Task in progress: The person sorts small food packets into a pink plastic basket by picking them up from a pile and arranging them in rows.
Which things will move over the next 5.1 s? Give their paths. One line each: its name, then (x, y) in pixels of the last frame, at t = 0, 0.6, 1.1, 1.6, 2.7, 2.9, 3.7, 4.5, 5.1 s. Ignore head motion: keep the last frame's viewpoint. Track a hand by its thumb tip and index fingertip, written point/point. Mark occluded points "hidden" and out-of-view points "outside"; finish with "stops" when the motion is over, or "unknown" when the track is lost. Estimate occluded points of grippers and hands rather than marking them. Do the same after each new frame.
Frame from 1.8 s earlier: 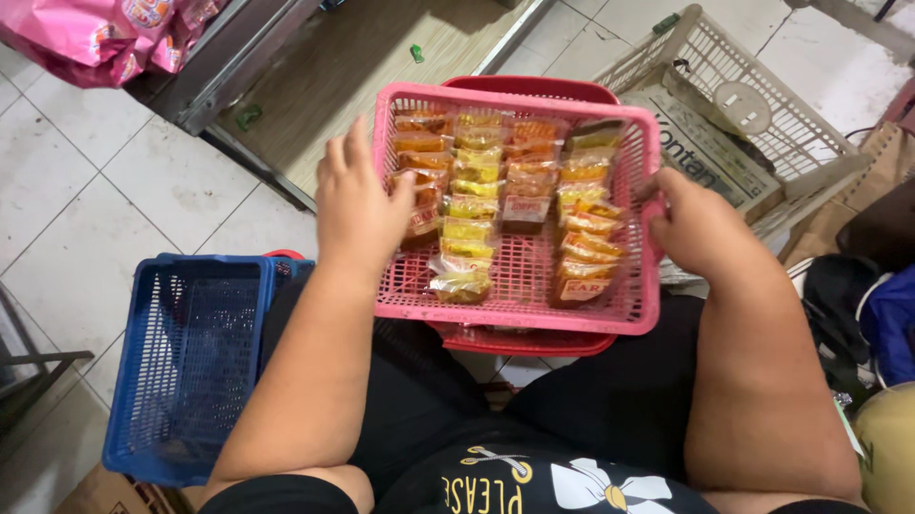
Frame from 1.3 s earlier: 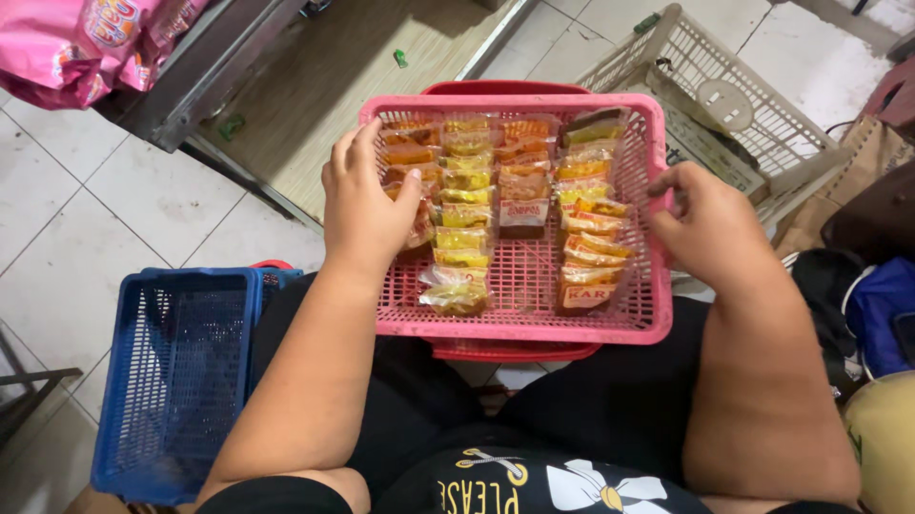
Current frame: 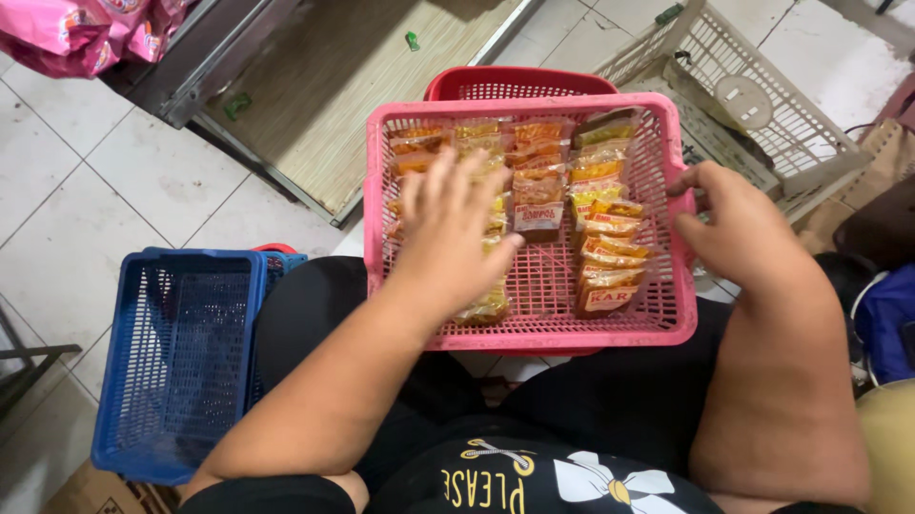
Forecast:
pink plastic basket: (529, 223) (527, 217) (527, 217) (530, 212) (526, 181) (509, 206) stops
bunch of orange seasoning packets: hidden hidden hidden hidden hidden hidden (485, 334) (468, 324) (467, 321)
left hand: (515, 239)/(496, 168) (623, 261)/(580, 199) (522, 230)/(506, 166) (384, 259)/(372, 240) (368, 211)/(321, 172) (414, 301)/(382, 263) (482, 348)/(477, 318) (446, 300)/(470, 293) (465, 334)/(458, 296)
right hand: (675, 220)/(676, 193) (645, 218)/(643, 197) (669, 218)/(713, 167) (674, 227)/(695, 202) (579, 331)/(576, 295) (528, 391)/(510, 351) (529, 347)/(511, 327) (558, 402)/(549, 395) (556, 358)/(543, 320)

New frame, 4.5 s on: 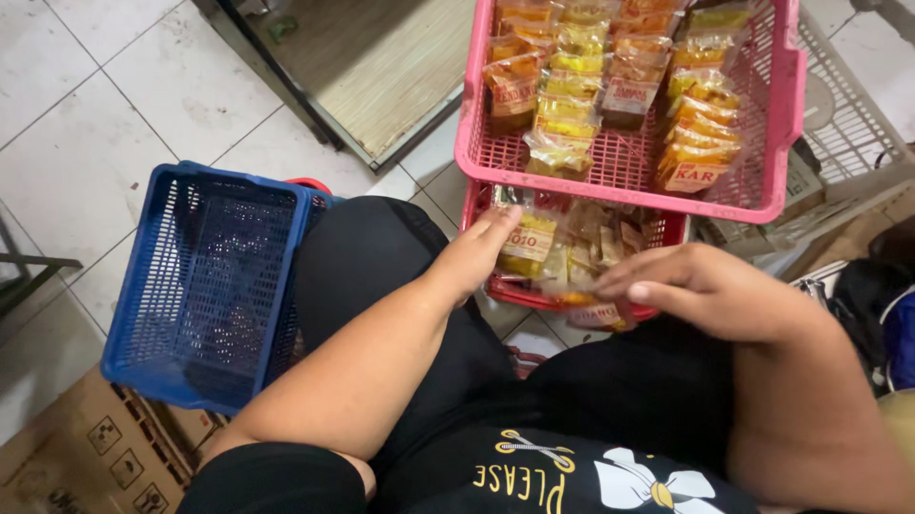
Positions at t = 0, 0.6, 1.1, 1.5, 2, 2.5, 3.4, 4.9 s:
bunch of orange seasoning packets: (526, 243) (524, 241) (518, 232) (510, 235) (521, 247) (519, 254) (522, 251) (527, 264)
dark rawon packet: hidden hidden hidden hidden hidden hidden (671, 208) (602, 146)
left hand: (511, 211)/(529, 216) (525, 249)/(514, 220) (518, 239)/(509, 214) (487, 204)/(507, 207) (526, 246)/(522, 218) (523, 244)/(516, 222) (527, 246)/(519, 219) (532, 272)/(512, 230)
right hand: (634, 295)/(615, 302) (610, 285)/(599, 251) (575, 272)/(584, 242) (703, 278)/(628, 283) (623, 268)/(597, 244) (604, 297)/(598, 254) (827, 247)/(741, 235) (586, 268)/(587, 201)

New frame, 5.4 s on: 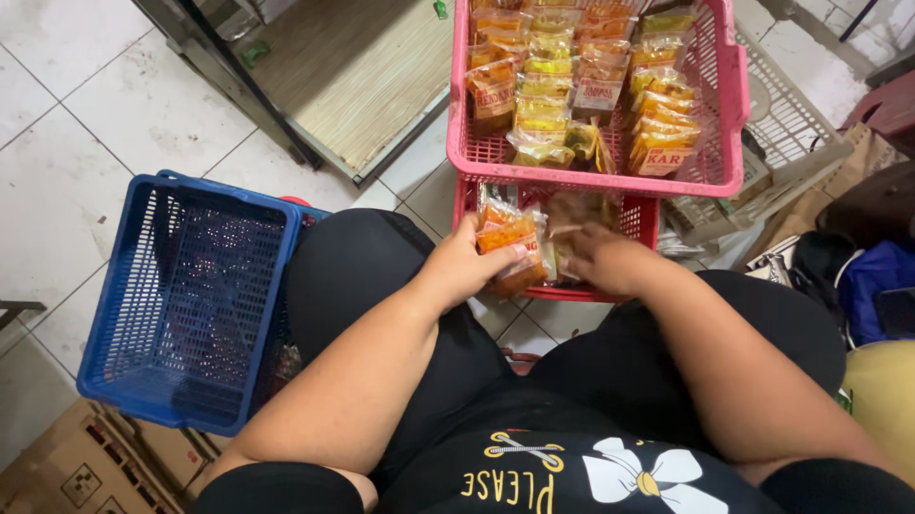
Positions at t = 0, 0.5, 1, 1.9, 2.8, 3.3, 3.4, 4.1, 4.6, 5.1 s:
bunch of orange seasoning packets: (512, 250) (490, 219) (485, 199) (478, 190) (480, 190) (465, 180) (460, 179) (453, 177) (460, 189) (472, 200)
yellow soto packet: hidden (579, 229) (616, 110) (633, 85) stops
left hand: (520, 250)/(495, 220) (489, 216)/(479, 193) (481, 197)/(475, 175) (474, 190)/(467, 172) (480, 190)/(470, 170) (462, 179)/(453, 162) (457, 179)/(451, 162) (446, 178)/(441, 157) (450, 190)/(453, 170) (471, 202)/(467, 182)
right hand: (569, 265)/(572, 247) (676, 281)/(632, 252) (635, 188)/(643, 146) (583, 277)/(575, 269) (581, 240)/(588, 213) (558, 285)/(544, 262) (559, 279)/(540, 267) (581, 207)/(590, 176) (546, 299)/(536, 280) (533, 282)/(529, 259)

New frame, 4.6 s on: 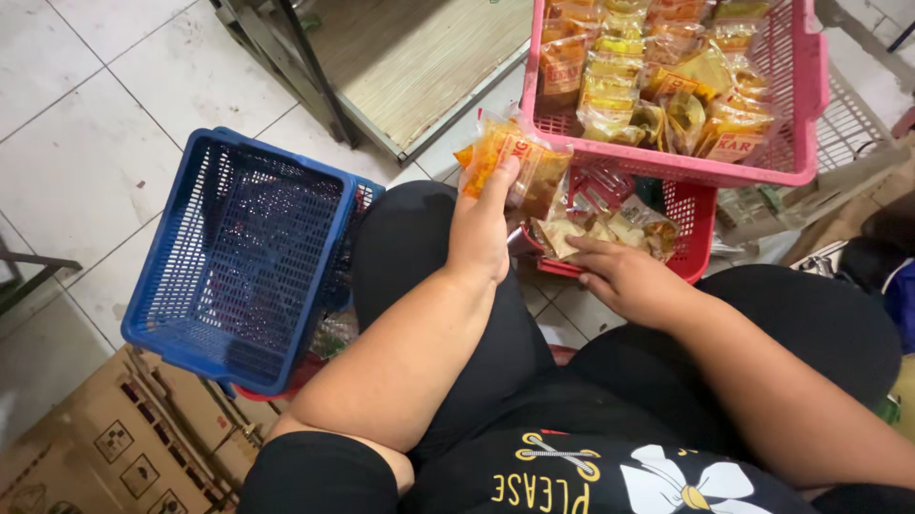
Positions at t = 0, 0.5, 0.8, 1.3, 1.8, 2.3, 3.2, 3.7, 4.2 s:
pink plastic basket: (675, 60) (675, 60) (675, 60) (668, 65) (657, 78) (660, 73) (646, 56) (676, 52) (676, 52)
bunch of orange seasoning packets: (515, 164) (523, 177) (560, 210) (543, 188) (477, 169) (508, 128) (599, 10) (602, 8) outside
left hand: (506, 164)/(507, 146) (524, 179)/(518, 160) (572, 216)/(557, 190) (551, 200)/(537, 166) (479, 172)/(469, 150) (519, 135)/(497, 102) (600, 12)/outside (608, 13)/outside (592, 7)/(592, 3)
right hand: (586, 283)/(575, 265) (576, 264)/(573, 241) (598, 246)/(610, 220) (662, 203)/(691, 165) (674, 184)/(683, 173) (667, 188)/(682, 157) (736, 124)/(743, 99) (730, 99)/(732, 76) (742, 71)/(733, 52)

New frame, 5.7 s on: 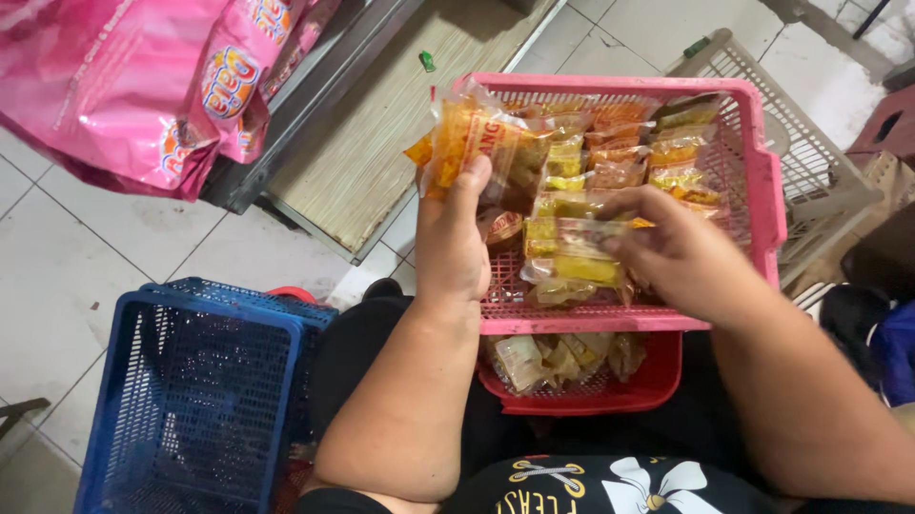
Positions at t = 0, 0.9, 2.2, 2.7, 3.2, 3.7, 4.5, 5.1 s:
bunch of orange seasoning packets: (479, 150) (511, 154) (485, 156) (510, 165) (527, 171) (592, 247) (491, 163) (471, 152)
yellow soto packet: (579, 250) (554, 251) stops
yellow soto packet: hidden (604, 255) (573, 174) stops
dark rawon packet: (592, 266) (592, 266) (592, 266) (592, 266) (611, 265) (671, 250) (730, 182) (679, 192)
left hand: (477, 167)/(479, 131) (509, 170)/(498, 134) (480, 171)/(473, 133) (510, 178)/(493, 140) (526, 187)/(514, 145) (591, 253)/(588, 195) (491, 173)/(476, 130) (468, 167)/(448, 124)
right hand: (610, 251)/(605, 219) (632, 277)/(654, 247) (582, 180)/(586, 145) (610, 288)/(617, 256) (623, 261)/(618, 249) (700, 234)/(687, 224) (755, 193)/(765, 149) (708, 180)/(679, 158)

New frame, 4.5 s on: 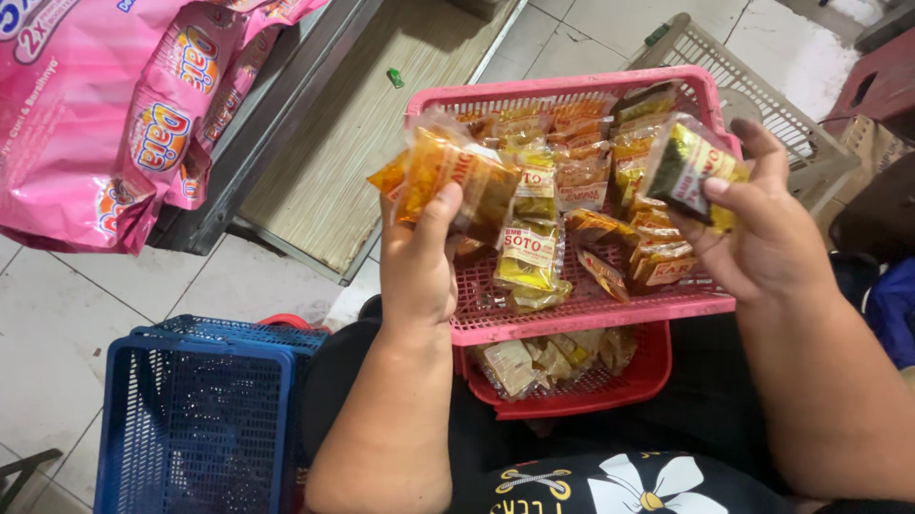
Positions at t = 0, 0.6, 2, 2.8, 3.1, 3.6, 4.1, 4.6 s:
bunch of orange seasoning packets: (452, 181) (430, 174) (488, 186) (416, 181) (421, 180) (429, 177) (435, 176) (467, 178)
dark rawon packet: (692, 173) (637, 191) (519, 131) stops
orange rendang packet: (600, 228) (600, 228) (611, 196) (481, 240) (482, 243) (463, 263) (461, 250) hidden
orange kare packet: (603, 274) (603, 274) (603, 274) (603, 274) (603, 274) (603, 274) (603, 274) (646, 267)
left hand: (451, 192)/(434, 150) (427, 190)/(405, 148) (488, 199)/(468, 154) (415, 195)/(382, 157) (423, 196)/(389, 154) (432, 195)/(400, 157) (440, 194)/(406, 152) (474, 197)/(443, 151)
right hand: (720, 181)/(725, 135) (670, 173)/(640, 153) (656, 198)/(659, 189) (502, 220)/(507, 181) (512, 224)/(513, 206) (484, 268)/(455, 233) (554, 232)/(560, 192) (686, 254)/(672, 249)

